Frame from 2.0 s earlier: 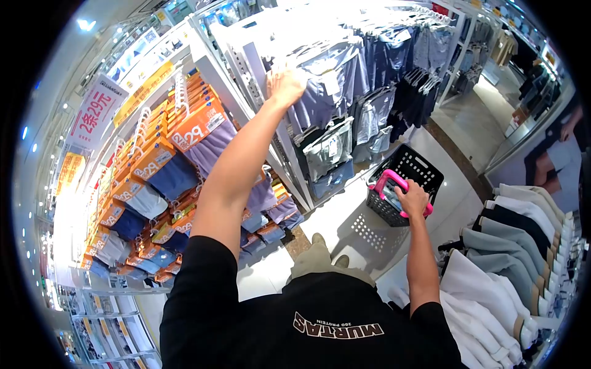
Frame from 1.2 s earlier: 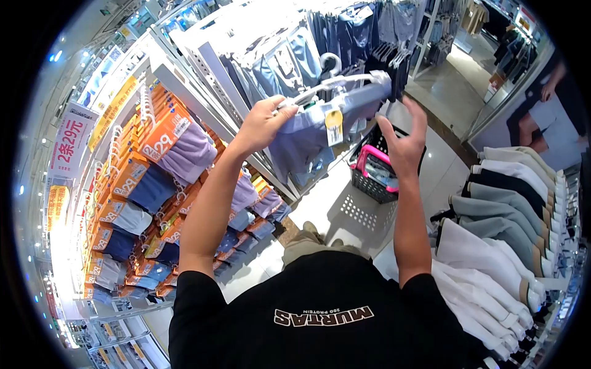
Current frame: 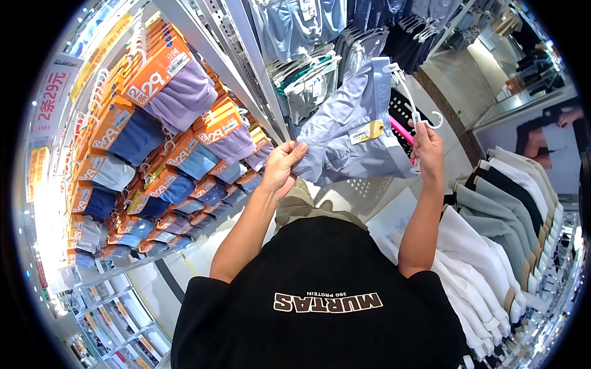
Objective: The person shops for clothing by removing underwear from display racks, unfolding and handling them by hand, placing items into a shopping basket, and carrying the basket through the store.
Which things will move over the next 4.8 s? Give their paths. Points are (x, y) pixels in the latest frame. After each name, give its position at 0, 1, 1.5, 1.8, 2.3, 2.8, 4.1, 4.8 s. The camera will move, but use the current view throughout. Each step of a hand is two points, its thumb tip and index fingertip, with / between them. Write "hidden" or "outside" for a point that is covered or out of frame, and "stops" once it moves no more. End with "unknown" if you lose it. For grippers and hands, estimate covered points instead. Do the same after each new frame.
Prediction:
gray-lavender boxer briefs on white hanger: (356, 134) (335, 27) (323, 24) (321, 21) (315, 27) stops
purple underwear pack with orange header: (172, 88) (172, 88) (172, 88) (172, 88) (172, 88) (172, 88) (182, 81) (259, 164)
left hand: (303, 145)/(301, 150) (310, 169)/(307, 165) (286, 139)/(280, 131) (282, 137)/(282, 137) (292, 138)/(297, 137) (383, 121)/(384, 120) (153, 79)/(145, 83) (219, 165)/(222, 161)
right hand: (420, 122)/(409, 124) outside outside outside (368, 94)/(373, 88) (378, 109)/(382, 105) (399, 81)/(402, 79) (253, 134)/(247, 132)

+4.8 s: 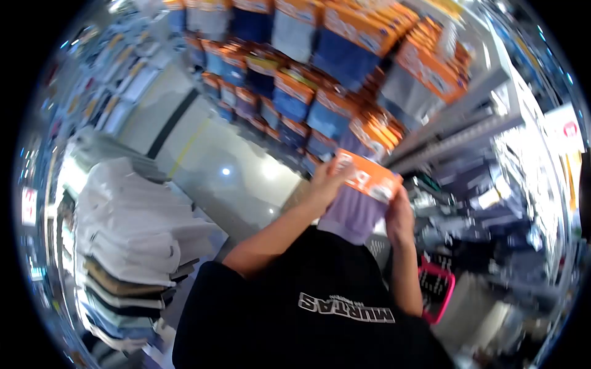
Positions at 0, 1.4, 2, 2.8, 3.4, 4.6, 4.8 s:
purple underwear pack with orange header: (358, 196) (336, 181) (318, 189) (321, 188) (318, 192) (367, 155) (422, 116)
left hand: (353, 167)/(355, 165) (309, 187)/(315, 183) (311, 183)/(313, 184) (307, 186)/(309, 182) (310, 186)/(309, 185) (307, 217)/(306, 213) (308, 230)/(308, 230)
right hand: (390, 190)/(386, 180) (359, 171)/(344, 165) (325, 192)/(334, 183) (329, 190)/(333, 179) (325, 192)/(330, 182) (393, 152)/(403, 141) (459, 117)/(461, 111)

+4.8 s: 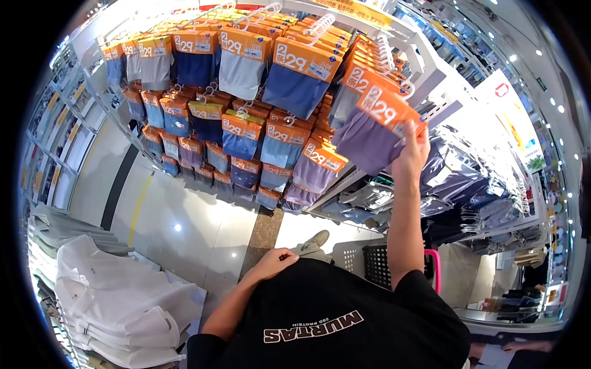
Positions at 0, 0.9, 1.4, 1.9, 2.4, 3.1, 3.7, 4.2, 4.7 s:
purple underwear pack with orange header: (379, 129) (364, 109) stops
light blue underwear pack with orange header: (284, 144) (284, 144) (281, 158) (274, 199) (302, 214) (293, 210) (293, 215) (294, 217) (291, 143)
left hand: (297, 259)/(295, 259) (265, 150)/(259, 139) (274, 144)/(268, 135) (247, 173)/(254, 177) (290, 231)/(296, 229) (291, 215)/(290, 213) (294, 227)/(294, 221) (284, 225)/(288, 221) (263, 239)/(266, 239)
right hand: (409, 122)/(409, 115) (355, 192)/(358, 188) (330, 221)/(332, 218) (311, 196)/(314, 179) (315, 194)/(318, 180) (297, 223)/(300, 213) (303, 211)/(299, 212) (296, 223)/(299, 217) (302, 146)/(298, 140)

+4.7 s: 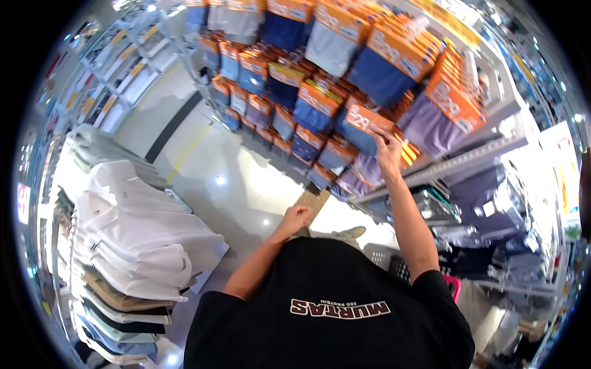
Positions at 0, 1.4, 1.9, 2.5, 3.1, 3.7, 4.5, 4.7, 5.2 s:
black shopping basket with pink handle: (434, 280) (434, 280) (434, 280) (434, 280) (479, 296) (478, 316) (483, 306) (488, 300) (493, 295)
left hand: (308, 212)/(311, 213) (272, 244)/(273, 248) (273, 232)/(272, 235) (307, 235)/(305, 235) (346, 240)/(343, 242) (410, 265)/(408, 263) (463, 287)/(467, 287) (467, 288)/(472, 288) (475, 289)/(478, 290)
right hand: (375, 134)/(372, 127) (365, 164)/(367, 157) (440, 236)/(447, 229) (387, 295)/(389, 296) (458, 286)/(465, 289) (459, 296)/(454, 302) (463, 292)/(465, 294) (467, 291)/(470, 293) (472, 292)/(473, 296)

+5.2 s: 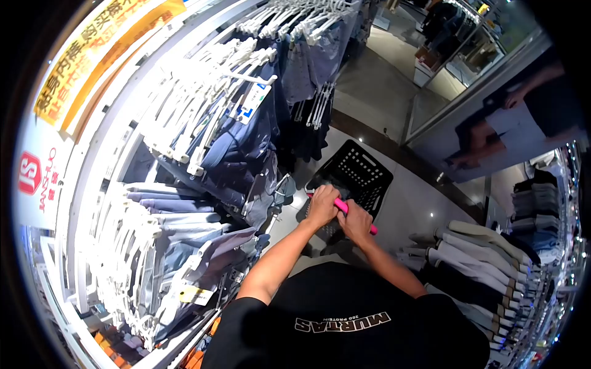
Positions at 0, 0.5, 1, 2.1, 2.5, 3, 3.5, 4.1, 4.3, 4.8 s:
black shopping basket with pink handle: (351, 184) (366, 165) (391, 140) (390, 97) (382, 83) (374, 77) (367, 71) (360, 69) stops
dark navy briefs on white hanger: (316, 134) (316, 134) (316, 134) (316, 134) (316, 134) (316, 134) (316, 134) (314, 128) (314, 128) (322, 120)
left hand: (336, 203)/(338, 198) (354, 188)/(357, 179) (376, 159)/(376, 150) (387, 108)/(386, 101) (388, 96)/(386, 88) (366, 107)/(357, 100) (338, 113)/(325, 105) (336, 113)/(326, 111) (334, 112)/(327, 111) (349, 98)/(344, 99)
right hand: (340, 212)/(347, 206) (360, 192)/(366, 186) (382, 162)/(387, 156) (391, 111)/(393, 107) (391, 96)/(393, 94) (393, 85)/(396, 83) (391, 73)/(393, 71) (388, 67)/(389, 64) stops

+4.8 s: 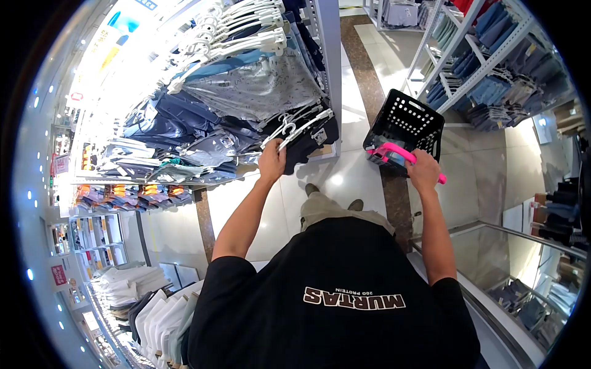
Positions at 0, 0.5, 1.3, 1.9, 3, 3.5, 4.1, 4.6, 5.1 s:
dark navy briefs on white hanger: (307, 141) (330, 164) (333, 167) (321, 166) (337, 154) (321, 162) (298, 154) (297, 146) (308, 139)
left hand: (284, 147)/(280, 143) (302, 172)/(305, 170) (293, 172)/(297, 170) (326, 185)/(332, 185) (305, 160)/(309, 167) (296, 166)/(291, 164) (284, 146)/(280, 141) (277, 140)/(275, 138) (290, 150)/(288, 141)
right hand: (408, 160)/(414, 156) (381, 166)/(384, 162) (385, 173)/(378, 166) (284, 237)/(275, 207) (330, 219)/(328, 206) (367, 212)/(370, 203) (372, 212)/(376, 204) (370, 213)/(375, 205) (427, 158)/(433, 152)

